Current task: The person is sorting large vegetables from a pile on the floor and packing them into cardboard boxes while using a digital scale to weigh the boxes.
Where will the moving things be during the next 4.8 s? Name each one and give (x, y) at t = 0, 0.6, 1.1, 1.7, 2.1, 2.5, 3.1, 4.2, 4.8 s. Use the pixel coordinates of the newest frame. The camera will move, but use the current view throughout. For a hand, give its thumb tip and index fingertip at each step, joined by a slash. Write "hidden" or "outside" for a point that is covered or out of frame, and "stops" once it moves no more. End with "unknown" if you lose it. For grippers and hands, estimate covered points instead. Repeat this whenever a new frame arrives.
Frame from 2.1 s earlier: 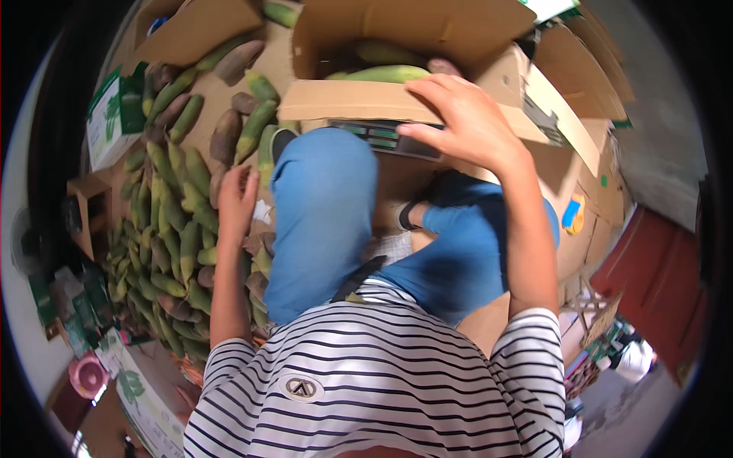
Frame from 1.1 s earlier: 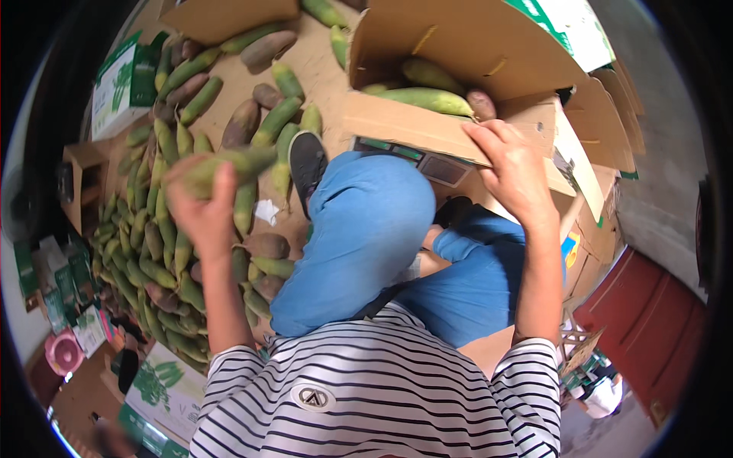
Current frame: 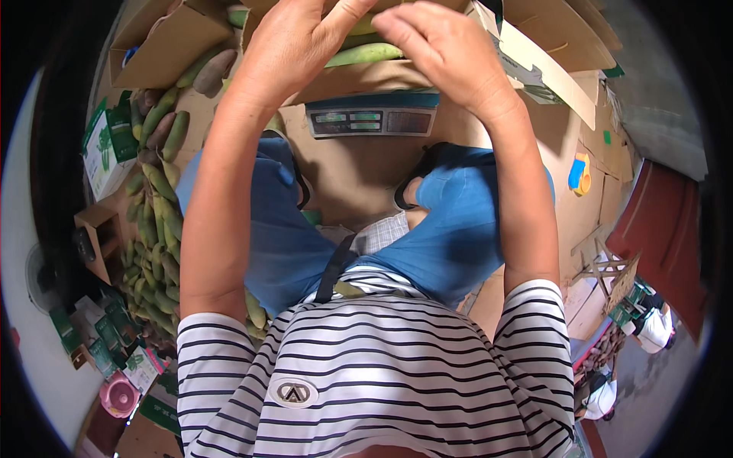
green and white cardboard box: (372, 46) (367, 39) (372, 22) (525, 166) (504, 305) (488, 335) (485, 310) stops
green and white cardboard box: (550, 57) (550, 57) (550, 57) (550, 57) (550, 57) (550, 57) (548, 49) (408, 13) (370, 57)
left hand: outside (389, 83)/(375, 44) (373, 70)/(375, 68) (487, 220)/(488, 218) (541, 289)/(559, 290) (474, 97)/(479, 90) (419, 101)/(428, 74) (389, 15)/outside (330, 126)/(335, 105)
right hand: (382, 32)/(391, 28) (409, 1)/outside outside (563, 224)/(564, 232) (506, 348)/(500, 355) (489, 380)/(484, 385) (542, 100)/(556, 79) (463, 80)/(455, 50) (384, 133)/(387, 72)

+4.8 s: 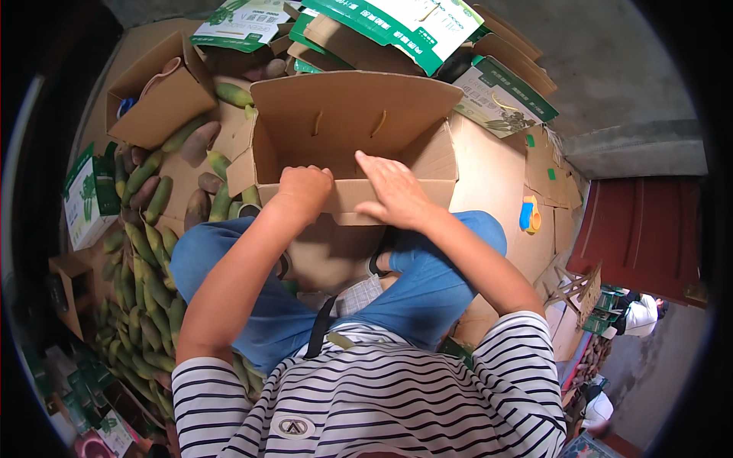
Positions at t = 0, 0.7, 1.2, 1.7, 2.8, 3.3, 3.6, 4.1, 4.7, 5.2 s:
green and white cardboard box: (349, 143) (349, 120) (335, 128) (335, 135) (337, 118) (333, 116) (328, 128) (329, 123) (342, 124) (329, 125)
purplish brown radish: hidden hidden hidden (263, 313) (356, 62) (342, 95) (334, 114) (323, 141) stops
green radish: hidden hidden hidden hidden hidden hidden hidden (229, 321) (183, 144) (369, 136)
left hand: (313, 202)/(317, 184) (327, 161)/(329, 124) (237, 283)/(223, 274) (252, 313)/(240, 311) (328, 122)/(286, 78) (303, 167)/(283, 151) (241, 312)/(224, 306) (256, 341)/(238, 325) (257, 129)/(227, 103) (252, 278)/(239, 273)
right hand: (359, 207)/(361, 155) (362, 171)/(369, 161) (366, 201)/(352, 140) (372, 197)/(351, 157) (364, 188)/(343, 144) (372, 178)/(340, 141) (372, 178)/(338, 143) (369, 191)/(344, 155) (356, 190)/(338, 154) (353, 188)/(346, 175)

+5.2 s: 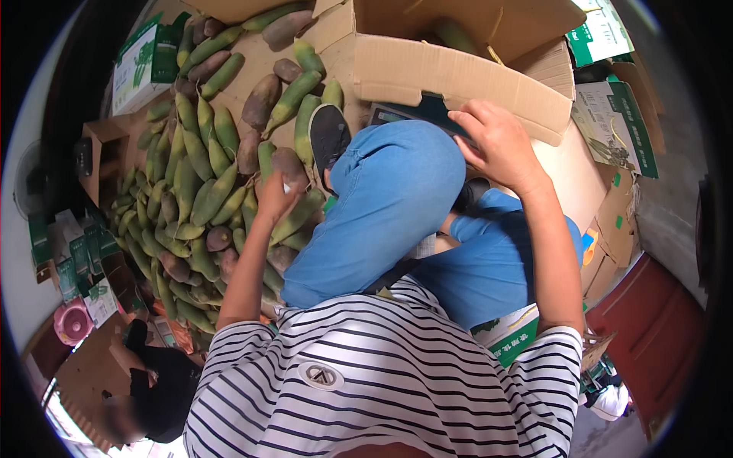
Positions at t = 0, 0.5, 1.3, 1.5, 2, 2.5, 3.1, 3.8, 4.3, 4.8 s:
green and white cardboard box: (458, 57) (455, 65) (489, 63) (478, 68) (468, 66) (468, 66) (470, 71) (472, 71) (479, 78) (476, 69)
green and white cardboard box: (510, 334) (510, 334) (510, 334) (523, 322) (616, 179) (611, 141) stops
green radish: (297, 215) hidden hidden hidden hidden hidden hidden (187, 130) (432, 78) (432, 78)
left hand: (298, 185)/(285, 176) (295, 226)/(282, 210) (432, 85)/(432, 44) (415, 97)/(418, 69) (315, 95)/(317, 77) (287, 171)/(288, 163) (275, 255)/(271, 244) (214, 134)/(195, 120) (299, 77)/(284, 56) (217, 226)/(199, 209)
right hand: (462, 137)/(461, 119) (470, 108)/(484, 71) (589, 241)/(611, 246) (534, 319)/(532, 325) (599, 199)/(599, 192) (489, 144)/(503, 127) (449, 129)/(464, 110) (444, 126)/(458, 107) (463, 126)/(478, 107) (464, 128)/(475, 101)

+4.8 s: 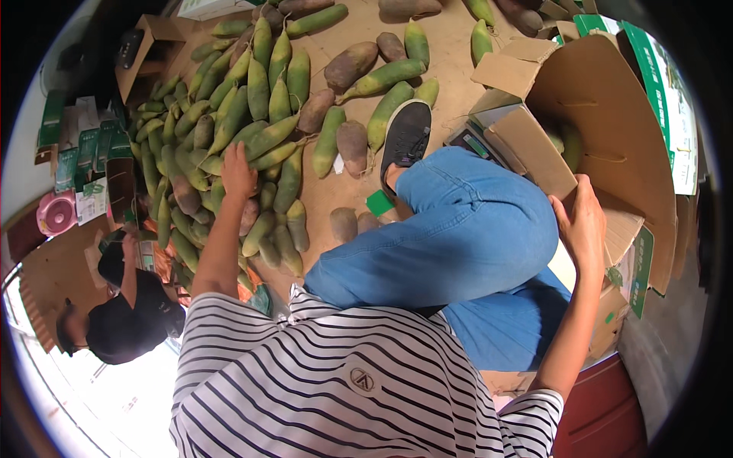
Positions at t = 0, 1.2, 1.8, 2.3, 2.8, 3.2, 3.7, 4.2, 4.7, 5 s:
green radish: (218, 166) (573, 126) (564, 117) stops
green radish: hidden hidden (213, 166) (227, 173) (372, 84) (574, 184) stops
purplish brown radish: (353, 147) (353, 147) (353, 147) (353, 147) (353, 147) (353, 147) (353, 147) (350, 144) (494, 52) (521, 102)
left hand: (253, 168)/(241, 142) (555, 118)/(562, 81) (247, 185)/(232, 168) (220, 162)/(222, 161) (359, 138)/(371, 124) (500, 102)/(496, 73) (326, 177)/(314, 169) (361, 150)/(335, 124) (576, 131)/(628, 60) (514, 97)/(527, 58)
right hand: (556, 198)/(575, 181) (545, 199)/(569, 188) (559, 195)/(580, 178) (549, 195)/(573, 179) (544, 192)/(571, 184) (542, 189)/(569, 179) (554, 194)/(578, 182) (546, 195)/(572, 183) stops

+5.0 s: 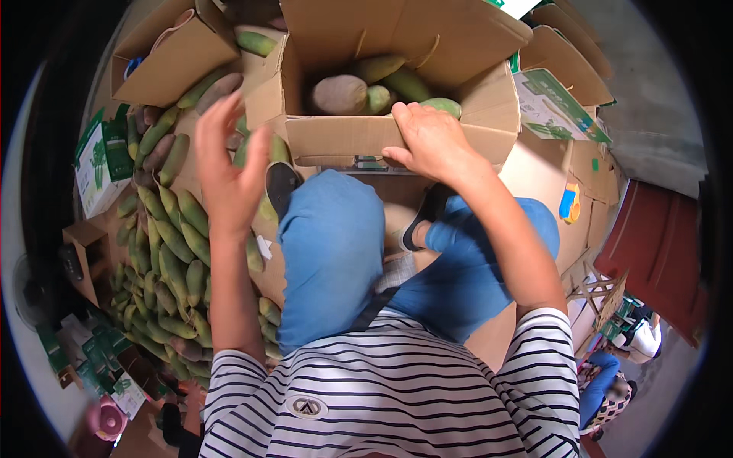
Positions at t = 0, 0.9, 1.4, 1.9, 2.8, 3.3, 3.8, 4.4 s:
green and white cardboard box: (401, 86) (390, 111) (388, 98) (382, 82) (417, 80) (491, 139) (505, 337) (490, 367)
purplish brown radish: hidden hidden (302, 286) (264, 266) hidden hidden hidden hidden
left hand: (267, 133)/(246, 101) (322, 273)/(311, 261) (308, 286)/(293, 276) (244, 223)/(225, 209) (417, 130)/(423, 120) (472, 188)/(478, 186) (514, 336)/(516, 337) (473, 160)/(471, 147)
right hand: (389, 150)/(406, 121) (416, 128)/(432, 107) (424, 123)/(431, 98) (421, 104)/(429, 77) (453, 24)/(466, 12) (543, 130)/(549, 131) (495, 374)/(491, 379) (563, 328)/(562, 330)

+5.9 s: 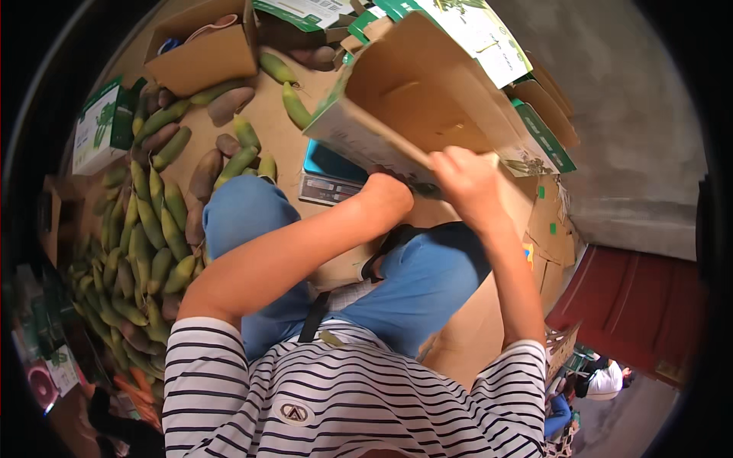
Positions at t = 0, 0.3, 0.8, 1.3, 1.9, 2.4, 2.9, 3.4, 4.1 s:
green and white cardboard box: (412, 109) (372, 123) (376, 118) (364, 129) (376, 124) (380, 125) (363, 134) (368, 131) (368, 127)
purplish brown radish: hidden hidden hidden (236, 271) (233, 257) (358, 104) hidden hidden hidden
left hand: (391, 208)/(392, 204) (389, 247)/(390, 235) (271, 215)/(269, 189) (239, 288)/(224, 283) (240, 264)/(230, 256) (356, 131)/(342, 92) (234, 241)/(220, 226) (221, 347)/(202, 344) (221, 335)/(204, 330)
right hand: (446, 177)/(446, 167) (381, 201)/(374, 167) (382, 198)/(368, 151) (385, 192)/(368, 146) (381, 203)/(364, 151) (379, 203)/(362, 158) (378, 183)/(364, 148) (385, 174)/(370, 142) (379, 194)/(362, 148)

